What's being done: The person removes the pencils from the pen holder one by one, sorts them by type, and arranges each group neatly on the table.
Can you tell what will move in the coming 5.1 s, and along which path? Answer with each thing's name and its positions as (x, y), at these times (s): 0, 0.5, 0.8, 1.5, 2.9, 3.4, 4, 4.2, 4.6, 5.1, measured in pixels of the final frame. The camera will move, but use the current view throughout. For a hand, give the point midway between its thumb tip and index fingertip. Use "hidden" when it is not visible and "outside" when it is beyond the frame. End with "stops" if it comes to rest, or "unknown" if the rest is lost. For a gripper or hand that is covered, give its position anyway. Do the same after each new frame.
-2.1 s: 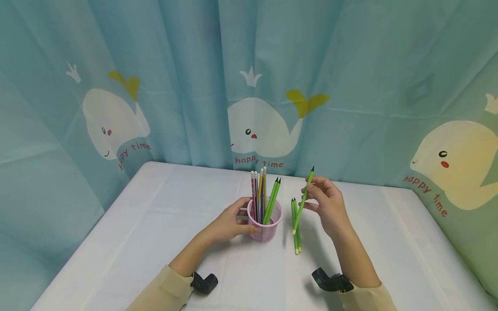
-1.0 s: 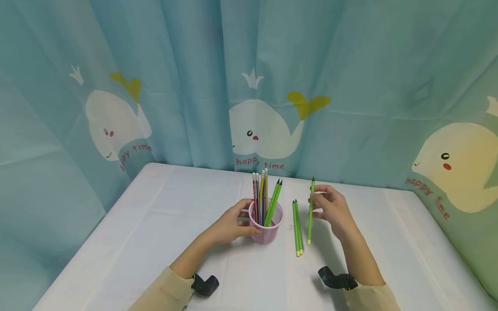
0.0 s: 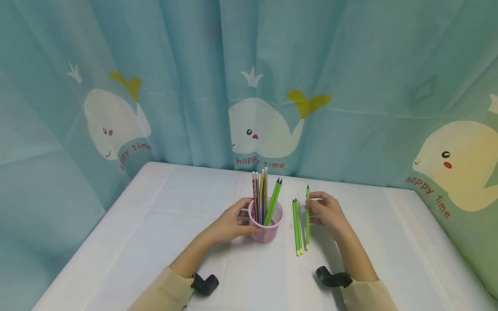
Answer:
green pencil: (307, 217) (306, 222) (303, 226) stops
green pencil: (275, 203) (275, 203) (275, 203) (275, 203) (276, 203) (281, 207) (283, 204) (285, 203) (288, 200) (296, 196)
right hand: (308, 199) (305, 203) (304, 204) (302, 200) (278, 201) (283, 203) (289, 199) (291, 197) (294, 192) (304, 186)

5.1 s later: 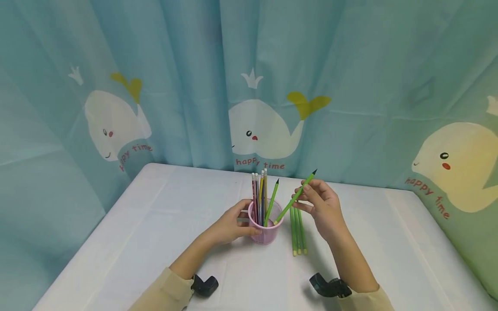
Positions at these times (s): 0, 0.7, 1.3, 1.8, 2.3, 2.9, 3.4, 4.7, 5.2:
green pencil: (296, 197) (303, 194) (306, 196) (306, 198) (307, 202) (308, 208) (309, 214) (306, 225) (304, 227)
right hand: (303, 187) (311, 182) (311, 184) (311, 185) (311, 187) (309, 192) (309, 197) (305, 207) (304, 207)

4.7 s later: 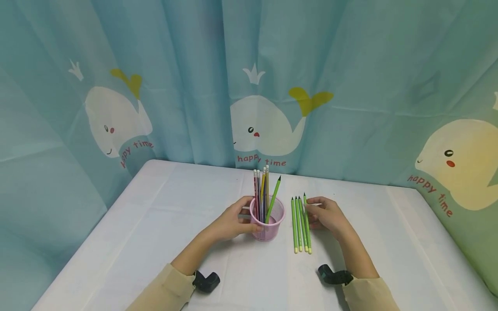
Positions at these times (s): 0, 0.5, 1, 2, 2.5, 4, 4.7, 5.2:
green pencil: (273, 200) (273, 200) (273, 200) (273, 200) (273, 200) (283, 206) (288, 200) (291, 199)
right hand: (307, 204) (306, 205) (304, 206) (290, 194) (279, 196) (288, 203) (294, 193) (296, 191)

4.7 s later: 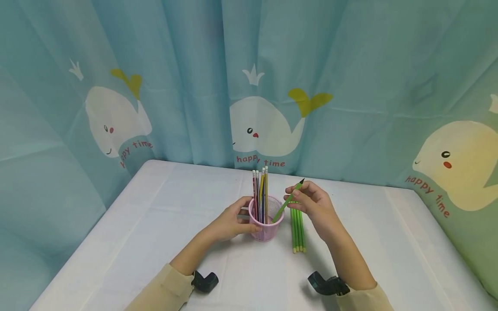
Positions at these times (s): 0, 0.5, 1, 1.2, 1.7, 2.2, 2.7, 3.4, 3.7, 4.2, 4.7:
green pencil: (287, 200) (290, 199) (293, 197) (295, 196) (297, 195) (301, 194) (302, 194) (304, 195) (307, 197) (308, 202) (310, 207)
right hand: (293, 193) (295, 192) (300, 187) (301, 186) (304, 185) (306, 183) (308, 183) (310, 183) (310, 185) (310, 187) (309, 191)

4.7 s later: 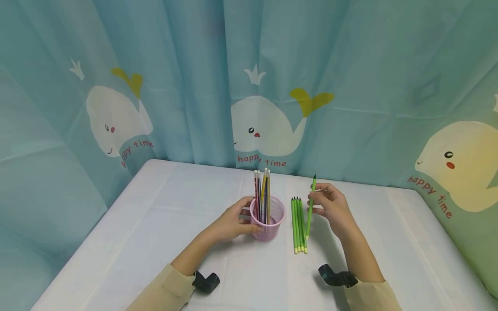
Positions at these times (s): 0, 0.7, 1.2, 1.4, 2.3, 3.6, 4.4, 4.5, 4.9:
green pencil: (311, 207) (312, 212) (311, 216) (311, 219) (309, 224) (308, 243) stops
left hand: (261, 215) (261, 215) (261, 215) (261, 215) (262, 215) (262, 214) (261, 214) (261, 214) (257, 203)
right hand: (311, 191) (311, 195) (311, 199) (309, 201) (307, 205) (286, 210) (272, 217) stops

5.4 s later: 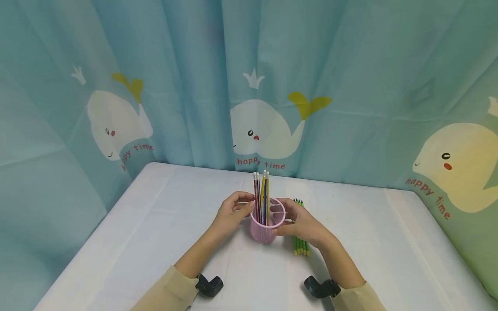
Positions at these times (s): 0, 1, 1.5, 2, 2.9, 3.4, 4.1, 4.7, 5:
red pencil with white eraser: (257, 199) (256, 198) (253, 197) (249, 194) (245, 188) (236, 180) (222, 183) (223, 195) (224, 202)
left hand: (254, 201) (256, 200) (254, 197) (250, 191) (244, 182) (234, 174) (221, 173) (224, 183) (226, 189)

